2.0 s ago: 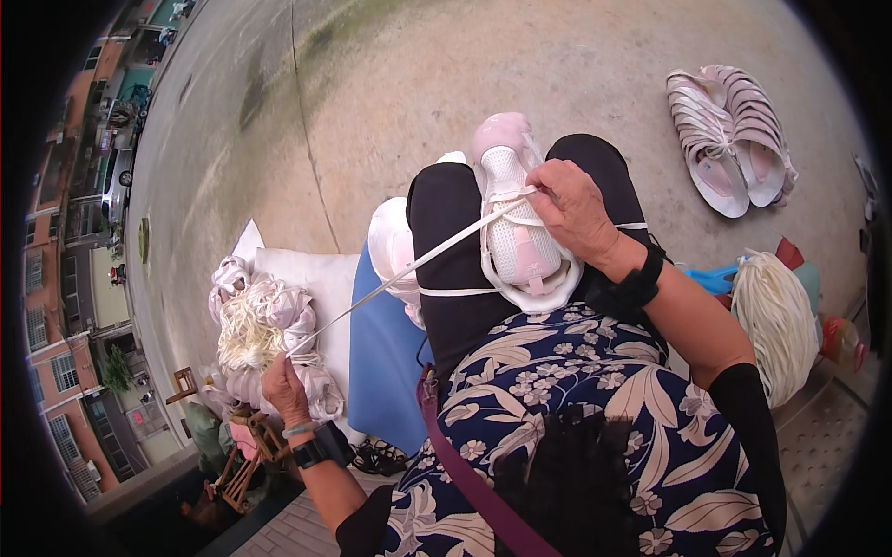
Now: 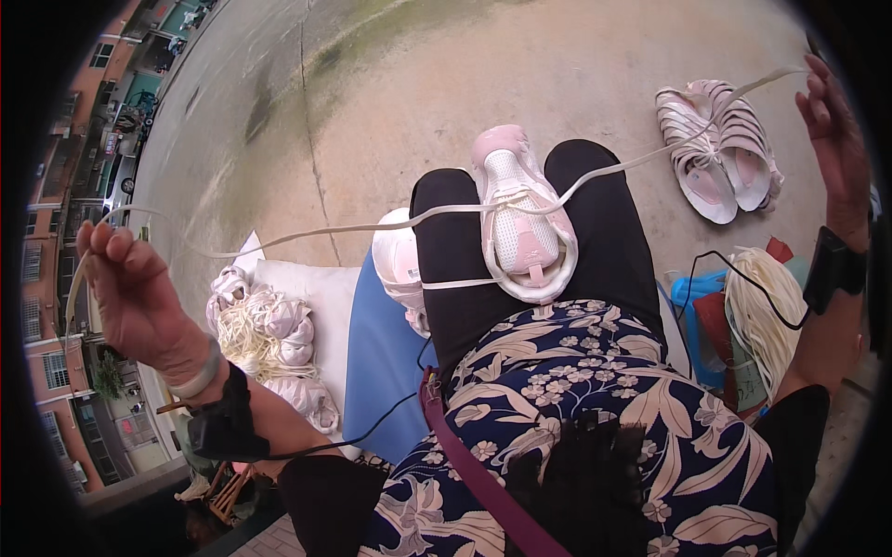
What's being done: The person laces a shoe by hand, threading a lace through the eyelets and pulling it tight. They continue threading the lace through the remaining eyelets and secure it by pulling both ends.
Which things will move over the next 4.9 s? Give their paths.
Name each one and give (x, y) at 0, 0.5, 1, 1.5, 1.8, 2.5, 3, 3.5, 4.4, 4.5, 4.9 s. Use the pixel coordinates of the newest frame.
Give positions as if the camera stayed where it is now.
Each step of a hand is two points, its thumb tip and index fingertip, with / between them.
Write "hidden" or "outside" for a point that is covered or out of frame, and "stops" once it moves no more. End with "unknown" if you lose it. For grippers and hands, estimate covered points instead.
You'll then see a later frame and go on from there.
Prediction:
white shoelace: (513, 203) (521, 158) (528, 161) (533, 172) (528, 160) (649, 232) (508, 205) (507, 204) (508, 198) stops
left hand: (97, 267)/(96, 230) (516, 162)/(522, 176) (513, 180)/(519, 205) (522, 199)/(526, 206) (562, 164)/(537, 95) (606, 299)/(590, 305) (617, 292)/(597, 294) (614, 291)/(598, 293) (622, 277)/(599, 280) stops
right hand: (794, 81)/(760, 55) (531, 159)/(522, 168) (539, 148)/(526, 152) (540, 148)/(532, 153) (539, 137)/(536, 146) (671, 87)/(679, 91) (515, 178)/(518, 176) (540, 191)/(542, 190) (536, 182)/(542, 182) (534, 182)/(540, 182) (546, 175)/(541, 165)

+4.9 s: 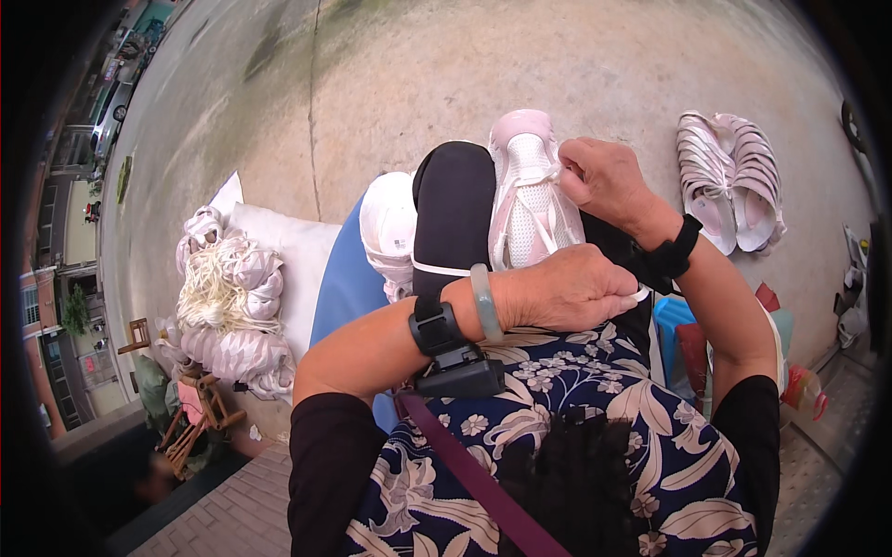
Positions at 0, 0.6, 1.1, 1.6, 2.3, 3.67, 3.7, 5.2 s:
pink and white shoe upper: (530, 199) (520, 224) (524, 206) (531, 201) (536, 206) stops
white shoelace: (530, 187) (508, 215) (518, 187) (528, 186) (539, 204) (535, 206) (543, 211) (546, 200)
left hand: (629, 303)/(605, 301) (623, 309)/(602, 306) (622, 311)/(597, 308) (658, 305)/(632, 301) (622, 372)/(619, 361) (616, 407)/(624, 396) (615, 408)/(627, 398) (434, 285)/(449, 252)
right hand: (571, 174)/(568, 163) (528, 188)/(534, 189) (524, 145)/(524, 145) (520, 170)/(536, 154) (579, 198)/(573, 196) (604, 212)/(594, 204) (592, 205)/(583, 193) (731, 244)/(708, 225)

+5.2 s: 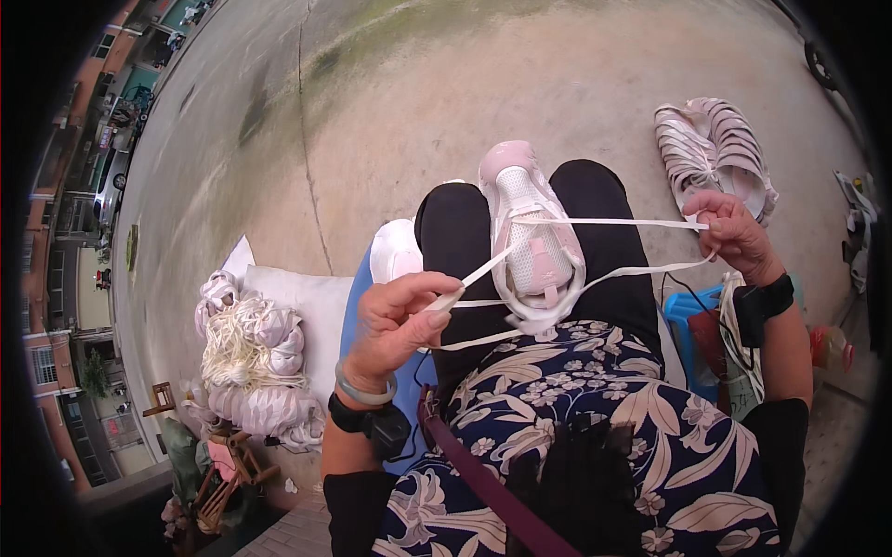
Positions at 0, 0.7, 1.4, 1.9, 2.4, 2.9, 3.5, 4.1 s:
left hand: (441, 313)/(451, 284) (507, 227)/(503, 217) (473, 253)/(470, 241) (356, 329)/(348, 314) (231, 342)/(233, 348) (387, 318)/(385, 343) (485, 212)/(491, 228) (483, 230)/(488, 231)
right hand: (713, 223)/(689, 211) (576, 227)/(565, 207) (613, 235)/(611, 230) (764, 248)/(763, 242) (800, 254)/(800, 254) (687, 258)/(684, 269) (559, 202)/(553, 208) (557, 211)/(553, 208)

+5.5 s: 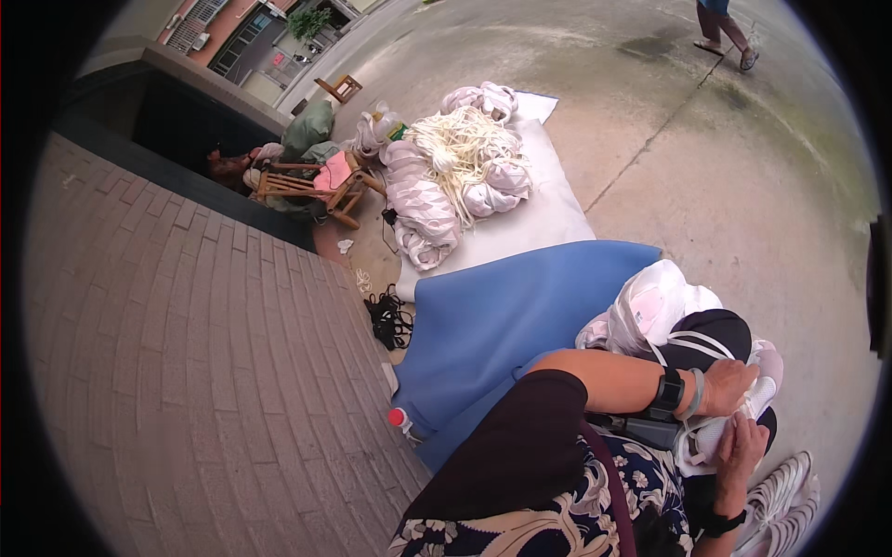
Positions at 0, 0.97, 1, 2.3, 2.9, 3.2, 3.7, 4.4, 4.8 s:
pink and white shoe upper: (746, 401) (759, 384) (759, 386) (733, 417) (727, 412) (727, 414) (727, 413) (723, 409) (745, 401)
white shoelace: (744, 404) (707, 342) (709, 343) (749, 420) (743, 408) (744, 413) (742, 412) (730, 417) (748, 423)
left hand: (739, 395)/(743, 378) (734, 417)/(736, 404) (734, 418)/(736, 405) (742, 390)/(745, 385) (746, 349)/(753, 324) (749, 352)/(759, 334) (748, 341)/(717, 359) (751, 382)/(731, 383) (738, 430)/(741, 422)
right hand: (735, 427)/(740, 413) (748, 411)/(753, 414) (748, 411)/(753, 413) (724, 521)/(732, 518) (723, 461)/(744, 447) (728, 456)/(744, 443) (728, 452)/(730, 453) (697, 532)/(690, 537) (727, 446)/(758, 426)

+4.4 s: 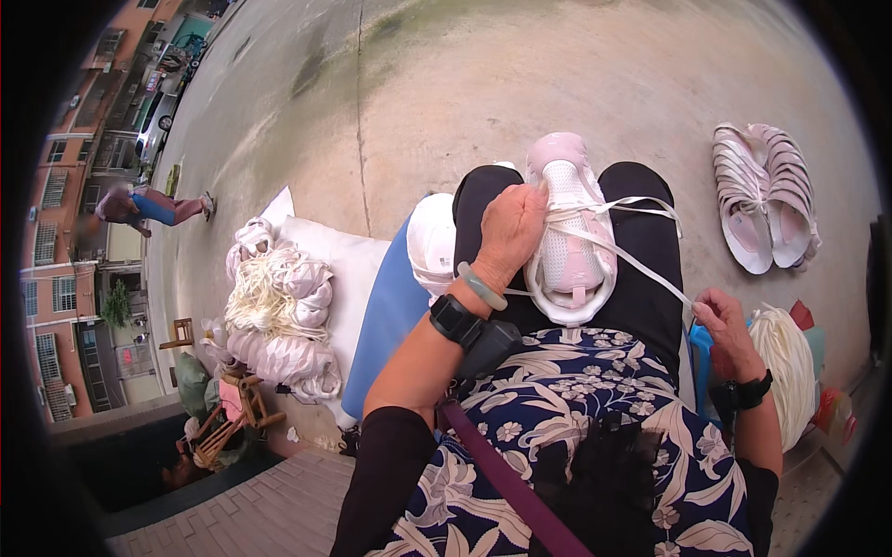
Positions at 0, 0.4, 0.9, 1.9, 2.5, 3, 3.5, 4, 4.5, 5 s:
pink and white shoe upper: (569, 227) (580, 195) (574, 164) (584, 225) (570, 230) stops
white shoelace: (578, 223) (602, 202) (596, 206) (584, 215) (570, 221) (577, 219) (576, 215) (583, 219) (570, 219) (560, 229)
left hand: (542, 187)/(539, 207) (603, 218)/(598, 210) (630, 209)/(617, 196) (547, 236)/(543, 229) (497, 240)/(494, 221) (548, 230)/(545, 216) (556, 243)/(568, 224) (560, 239)/(570, 222) (493, 225)/(487, 202) (397, 295)/(394, 269)
right hand: (699, 308)/(702, 317) (610, 240)/(612, 192) (644, 212)/(632, 183) (625, 243)/(609, 209) (623, 216)/(623, 205) (618, 204)/(614, 216) (604, 188)/(606, 202) (609, 218)/(607, 227) (606, 208)/(593, 208) (596, 210)/(590, 211)

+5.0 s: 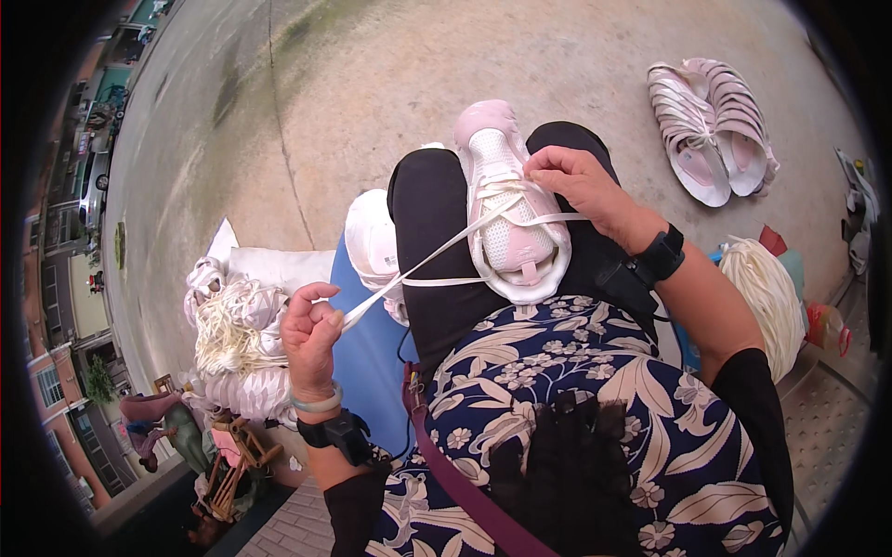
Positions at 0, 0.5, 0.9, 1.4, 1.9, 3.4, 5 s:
pink and white shoe upper: (509, 203) (507, 203) (507, 202) (504, 202) (506, 202) (507, 197) (451, 176)
white shoelace: (495, 206) (498, 203) (501, 201) (499, 202) (504, 200) (517, 192) hidden
left hand: (339, 315)/(330, 289) (422, 295)/(420, 283) (439, 277)/(427, 266) (465, 257)/(457, 243) (456, 227)/(450, 240) (513, 256)/(493, 203) (596, 249)/(595, 233)
right hand: (531, 177)/(526, 179) (539, 192)/(542, 191) (533, 176)/(537, 172) (535, 188)/(538, 194) (528, 181)/(545, 188) (556, 224)/(553, 188) (500, 169)/(500, 163)

